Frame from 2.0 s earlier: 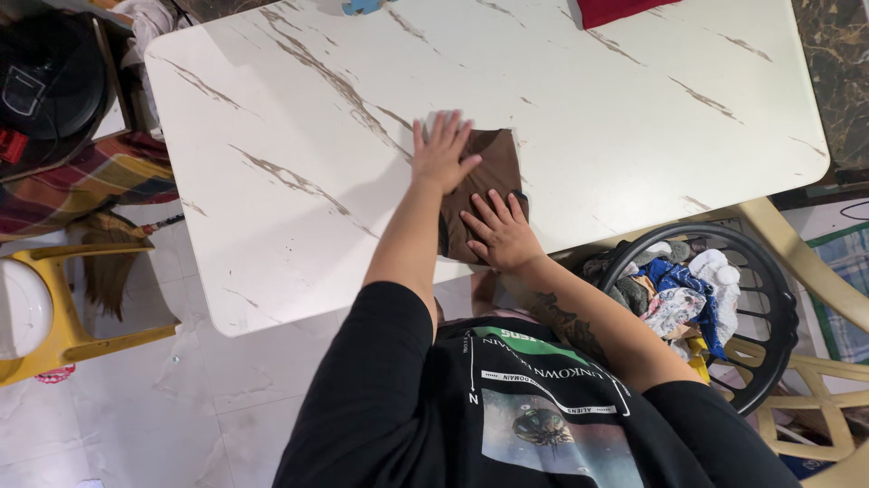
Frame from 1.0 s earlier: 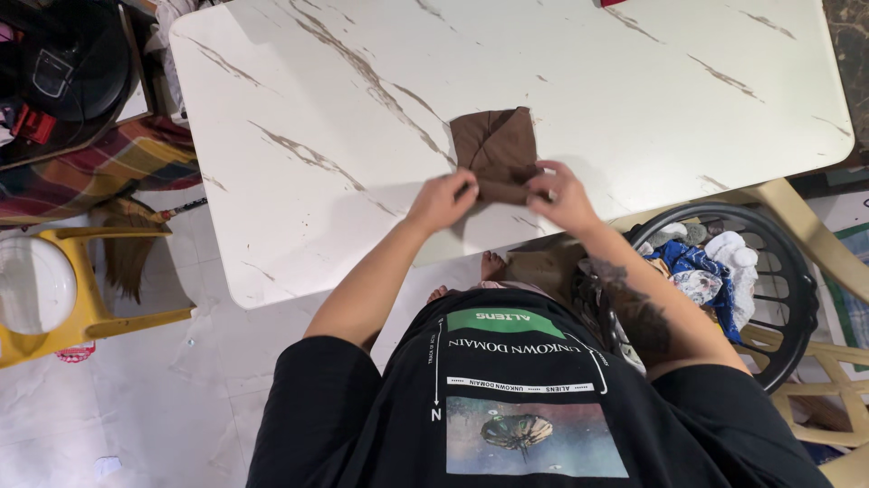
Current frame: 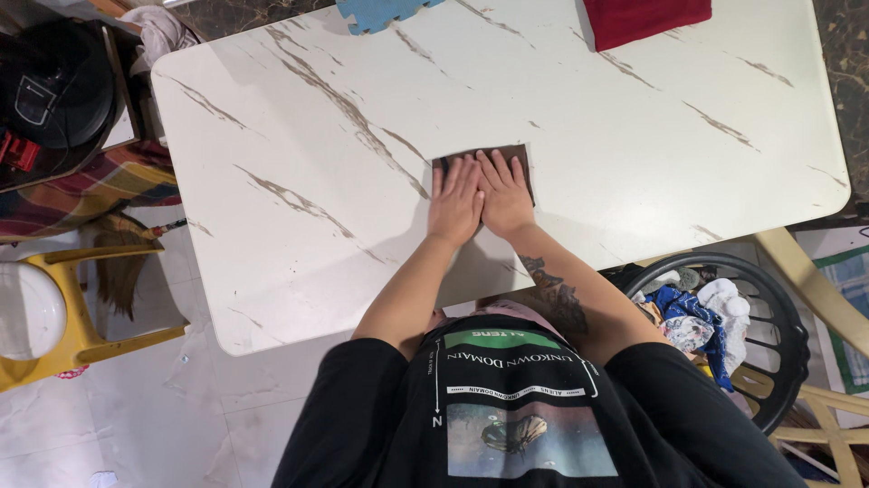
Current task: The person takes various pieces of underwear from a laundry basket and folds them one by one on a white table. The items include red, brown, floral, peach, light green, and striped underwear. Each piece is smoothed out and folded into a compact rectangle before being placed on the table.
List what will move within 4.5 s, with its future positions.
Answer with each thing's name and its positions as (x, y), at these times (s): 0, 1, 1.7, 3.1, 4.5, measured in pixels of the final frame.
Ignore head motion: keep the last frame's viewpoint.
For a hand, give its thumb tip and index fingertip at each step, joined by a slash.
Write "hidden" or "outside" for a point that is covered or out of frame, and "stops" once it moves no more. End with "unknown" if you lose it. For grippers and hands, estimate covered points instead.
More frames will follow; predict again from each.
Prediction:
brown underwear: (482, 169) (486, 208) (565, 160) (677, 138) (677, 138)
left hand: (482, 193)/(475, 161) (480, 188)/(481, 191) (523, 132)/(527, 127) (621, 151)/(627, 135) (674, 341)/(679, 334)
right hand: (474, 192)/(472, 161) (475, 235)/(476, 227) (577, 161)/(580, 144) (632, 149)/(642, 119) (659, 326)/(656, 332)

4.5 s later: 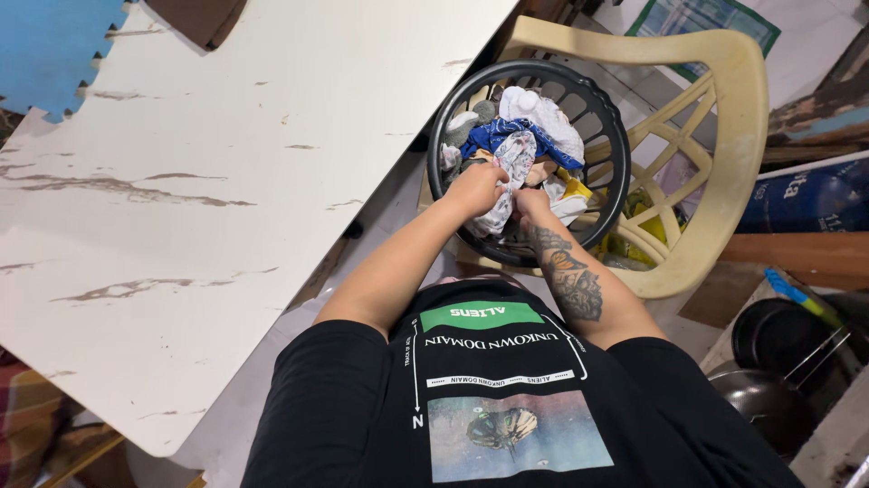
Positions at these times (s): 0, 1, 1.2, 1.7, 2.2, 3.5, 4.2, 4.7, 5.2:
white floral underwear: (509, 174) (485, 151) (403, 106) (330, 139) (337, 115) (296, 106) (301, 141) (320, 150) (329, 150)
left hand: (505, 191)/(507, 183) (479, 101)/(464, 110) (351, 53)/(365, 87) (276, 130)/(280, 87) (261, 137)/(256, 140) (192, 147)/(187, 143) (195, 216)/(189, 213) (225, 149)/(204, 138) (365, 210)/(349, 200)
right hand: (507, 185)/(509, 191) (486, 113)/(479, 104) (493, 81)/(486, 65) (434, 229)/(428, 197) (420, 92)/(411, 71) (408, 56)/(421, 52) (431, 73)/(429, 59) (362, 59)/(346, 37) (381, 190)/(382, 181)

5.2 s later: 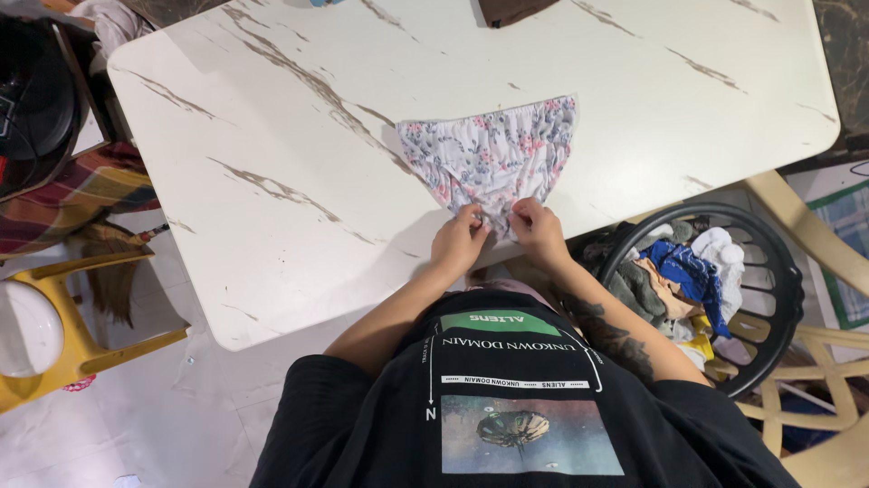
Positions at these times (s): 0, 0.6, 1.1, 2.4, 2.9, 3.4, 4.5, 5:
white floral underwear: (490, 160) (490, 160) (490, 166) (497, 166) (490, 165) (466, 149) (499, 158) (495, 152)
left hand: (487, 226)/(478, 210) (479, 240)/(482, 219) (481, 227)/(488, 213) (458, 170)/(462, 140) (420, 163)/(387, 127) (497, 143)/(503, 161) (479, 148)/(462, 132) (505, 150)/(505, 158)
right hand: (512, 217)/(516, 209) (504, 227)/(504, 210) (520, 239)/(511, 227) (546, 157)/(560, 125) (562, 158)/(589, 141) (502, 166)/(505, 151) (521, 156)/(539, 135) (511, 168)/(516, 165)

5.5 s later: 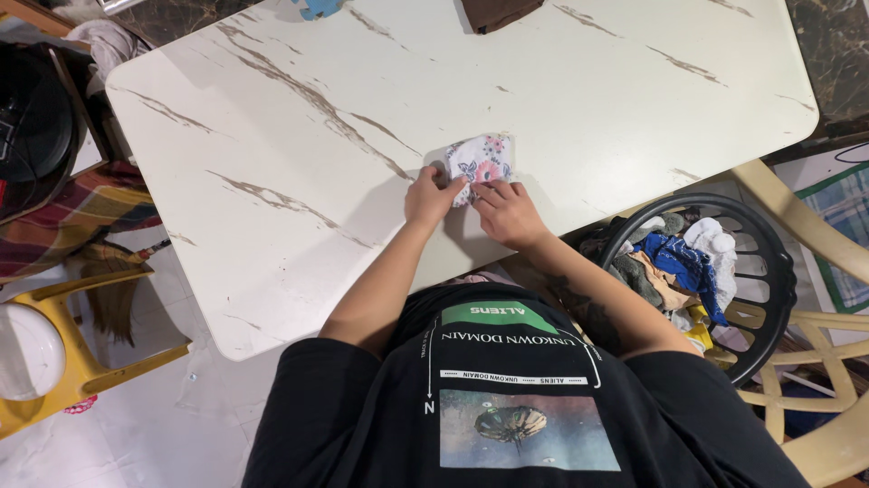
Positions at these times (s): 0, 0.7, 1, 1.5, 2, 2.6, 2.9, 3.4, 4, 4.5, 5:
white floral underwear: (479, 163) (467, 162) (481, 162) (566, 114) outside outside outside outside stops
peach underwear: (661, 282) (661, 282) (661, 282) (661, 282) (661, 282) (661, 282) (661, 282) (661, 282) (661, 282) (642, 251) (791, 312)
left hand: (461, 178)/(440, 171) (467, 177)/(443, 146) (475, 173)/(461, 152) (572, 99)/(585, 39) outside outside (724, 37)/outside (671, 183)/(689, 173) (655, 291)/(660, 287) (652, 286)/(656, 280) (766, 295)/(767, 281)
right hand: (486, 210)/(479, 199) (473, 182)/(484, 143) (482, 181)/(496, 140) (591, 128)/(590, 105) outside outside outside (696, 180)/(708, 166) (662, 302)/(669, 290) (649, 268)/(660, 257) outside

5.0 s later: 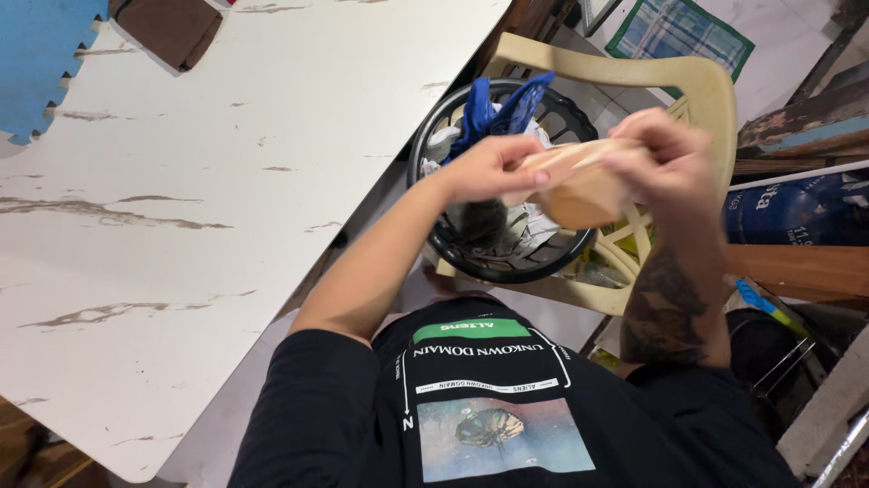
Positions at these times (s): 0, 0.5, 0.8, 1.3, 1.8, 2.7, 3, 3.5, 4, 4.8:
peach underwear: (577, 183) (445, 133) (311, 5) (304, 147) (244, 133) (296, 101) (271, 92) (302, 98) (213, 110) (347, 194)
left hand: (540, 180)/(544, 166) (311, 120)/(301, 118) (121, 96)/(69, 42) (159, 172)/(155, 169) (69, 79)/(49, 52) (176, 134)/(187, 136) (120, 154)/(114, 148) (98, 159)/(91, 153) (152, 222)/(146, 213) (236, 212)/(238, 213)
right hand: (614, 160)/(620, 150) (560, 147)/(583, 141) (517, 53)/outside (426, 93)/(425, 82) (356, 223)/(344, 214) (384, 10)/(368, 24) (395, 35)/(408, 10) (430, 24)/(429, 7) (387, 100)/(396, 103) (421, 138)/(420, 127)

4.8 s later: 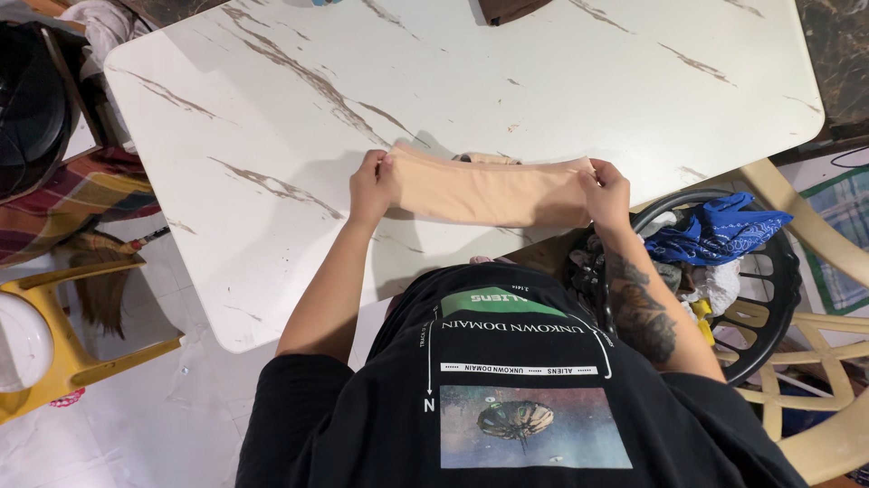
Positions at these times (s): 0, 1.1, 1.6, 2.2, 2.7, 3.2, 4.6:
peach underwear: (489, 190) (502, 169) (503, 171) outside (495, 108) (493, 134) (497, 131)
left hand: (390, 158)/(389, 159) (503, 153)/(507, 136) (515, 159)/(520, 131) (496, 26)/outside (473, 151)/(453, 132) (461, 190)/(446, 158) (463, 159)/(471, 137)
right hand: (582, 173)/(584, 162) (505, 211)/(494, 227) (548, 170)/(522, 168) (560, 46)/(588, 14) (524, 157)/(534, 148) (519, 193)/(521, 186) (530, 148)/(521, 137)

